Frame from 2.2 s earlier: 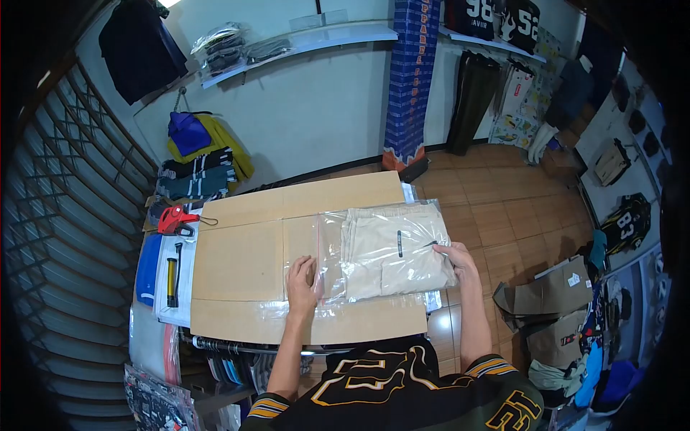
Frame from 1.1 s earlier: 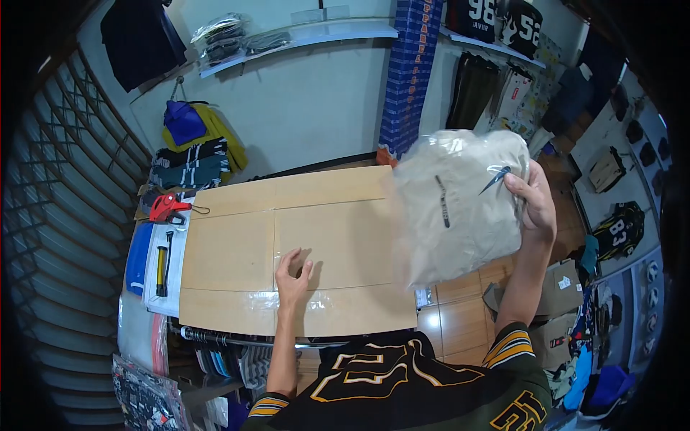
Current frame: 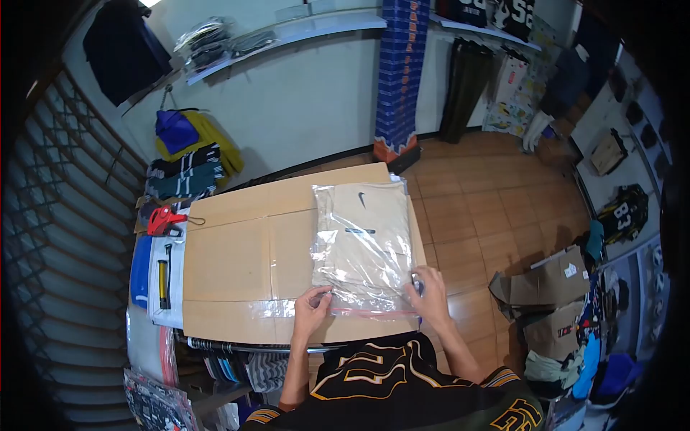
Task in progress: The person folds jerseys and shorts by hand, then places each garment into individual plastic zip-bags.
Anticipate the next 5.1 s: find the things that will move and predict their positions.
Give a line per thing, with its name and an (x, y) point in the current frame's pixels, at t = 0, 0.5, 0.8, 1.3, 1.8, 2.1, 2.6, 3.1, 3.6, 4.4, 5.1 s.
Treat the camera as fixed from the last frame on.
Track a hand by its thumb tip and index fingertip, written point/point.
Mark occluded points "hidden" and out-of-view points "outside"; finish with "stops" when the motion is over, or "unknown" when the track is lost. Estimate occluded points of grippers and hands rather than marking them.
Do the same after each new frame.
beige shorts in clear zip-bag: (362, 246) (350, 237) (344, 237) (348, 238) stops
left hand: (328, 296)/(330, 291) (322, 296)/(322, 287) (312, 302)/(304, 291) (305, 307)/(298, 301) (303, 310)/(293, 307) (304, 310)/(294, 309) (303, 311)/(293, 310) (307, 312)/(297, 309) (311, 312)/(299, 307) (315, 311)/(304, 304) (305, 312)/(295, 307)
right hand: (411, 285)/(416, 269) (387, 266)/(386, 251) (395, 261)/(400, 242) (412, 286)/(419, 274) (411, 291)/(418, 284) (412, 290)/(421, 283) (408, 292)/(418, 285) (406, 294)/(416, 286) (402, 295)/(412, 286) stops

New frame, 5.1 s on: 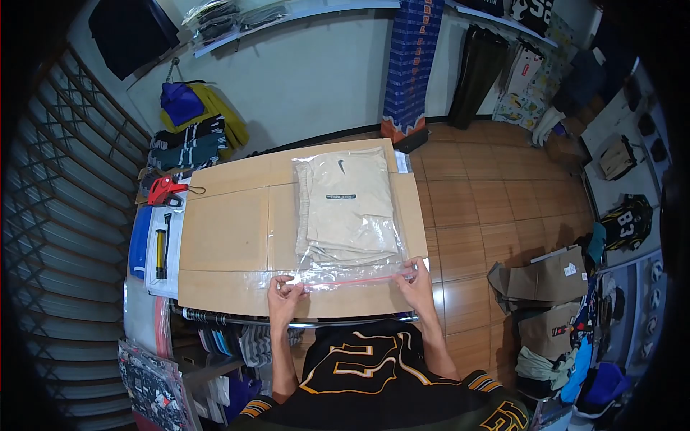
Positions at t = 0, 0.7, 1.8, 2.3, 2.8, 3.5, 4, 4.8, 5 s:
left hand: (300, 284)/(290, 279) (309, 286)/(299, 279) (317, 284)/(311, 278) (319, 283)/(315, 278) (323, 283)/(319, 278) (330, 283)/(324, 280) (335, 282)/(332, 280) (338, 283)/(335, 276) (310, 284)/(298, 270)
right hand: (395, 276)/(407, 266) (393, 275)/(402, 267) (389, 274)/(396, 270) (385, 276)/(393, 272) (382, 277)/(391, 275) (379, 277)/(388, 275) (375, 278)/(385, 277) (371, 277)/(382, 273) (393, 271)/(408, 261)

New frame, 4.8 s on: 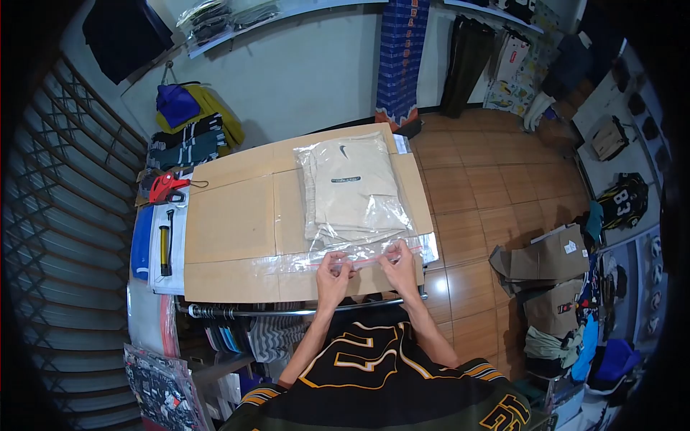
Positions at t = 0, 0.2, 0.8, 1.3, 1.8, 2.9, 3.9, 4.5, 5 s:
beige shorts in clear zip-bag: (353, 197) (351, 198) (360, 209) (443, 250) (506, 286) (465, 136) (355, 28) (265, 9) (254, 16)
left hand: (348, 262)/(344, 256) (321, 264)/(307, 252) (311, 240)/(298, 230) (417, 262)/(416, 239) (516, 261)/(512, 247) (449, 122)/(440, 117) (342, 23)/(330, 18) (246, 10)/(235, 8) (236, 25)/(231, 23)
right hand: (380, 254)/(391, 249) (402, 245)/(415, 236) (408, 244)/(412, 235) (480, 288)/(478, 284) (524, 298)/(518, 302) (481, 125)/(471, 119) (367, 19)/(355, 16) outside (270, 7)/(269, 7)

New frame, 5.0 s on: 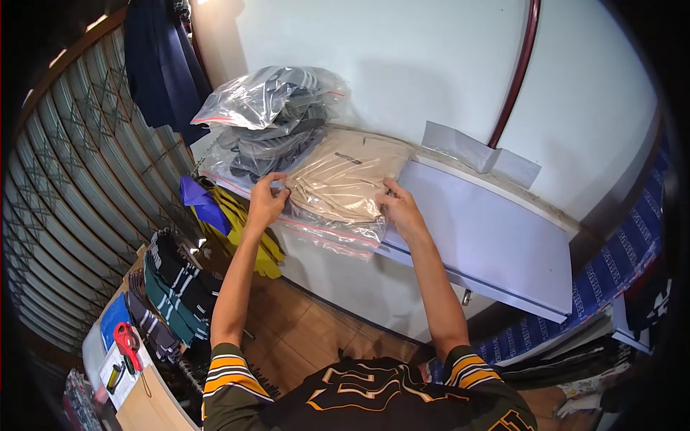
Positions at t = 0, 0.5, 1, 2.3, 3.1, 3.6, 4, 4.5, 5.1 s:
left hand: (288, 193)/(285, 178) (286, 293)/(276, 288) (361, 406)/(351, 405) outside outside outside unknown
right hand: (374, 196)/(381, 180) (389, 294)/(389, 281) (425, 375)/(422, 373) outside outside unknown

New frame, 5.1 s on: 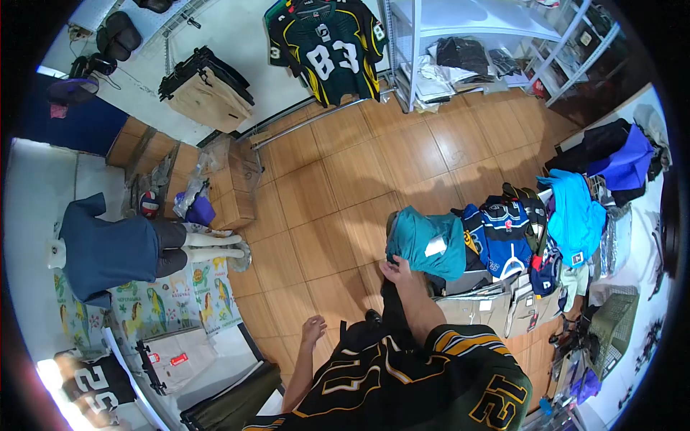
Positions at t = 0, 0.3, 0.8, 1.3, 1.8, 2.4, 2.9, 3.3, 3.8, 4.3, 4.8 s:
teal shorts: (427, 242) (427, 241) (433, 245) (452, 269) (431, 426) outside outside outside outside outside outside
left hand: (320, 317)/(321, 316) (320, 309)/(319, 308) (317, 299)/(318, 299) (345, 254)/(345, 247) (438, 341)/(446, 330) outside outside outside outside outside outside
right hand: (393, 255)/(388, 260) (395, 256)/(389, 259) (416, 265)/(410, 266) (466, 300)/(470, 298) outside outside outside outside outside outside outside

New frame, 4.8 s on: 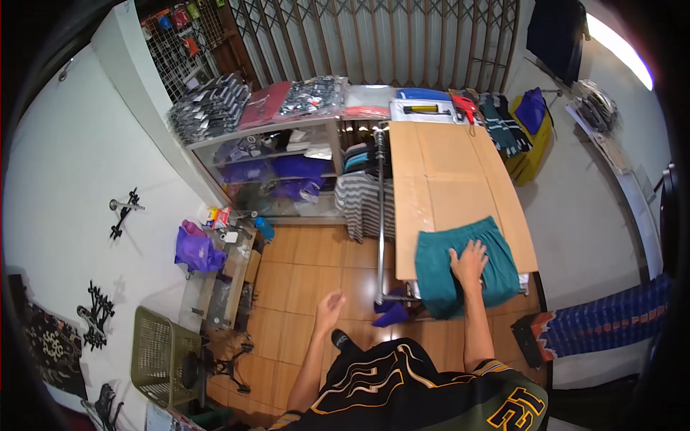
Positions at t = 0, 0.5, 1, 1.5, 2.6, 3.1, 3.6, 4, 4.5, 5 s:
teal shorts: (466, 266) (461, 255) (457, 245) (457, 232) (437, 192) (439, 189) (448, 180) (448, 188) (448, 180) (449, 181)
left hand: (344, 299)/(341, 292) (285, 300)/(283, 297) (359, 207)/(361, 202) (428, 188)/(430, 183) (428, 146)/(427, 143) (437, 142)/(444, 139) (445, 141)/(451, 138) (444, 140)/(451, 137) (444, 140)/(451, 137) (437, 137)/(443, 133)

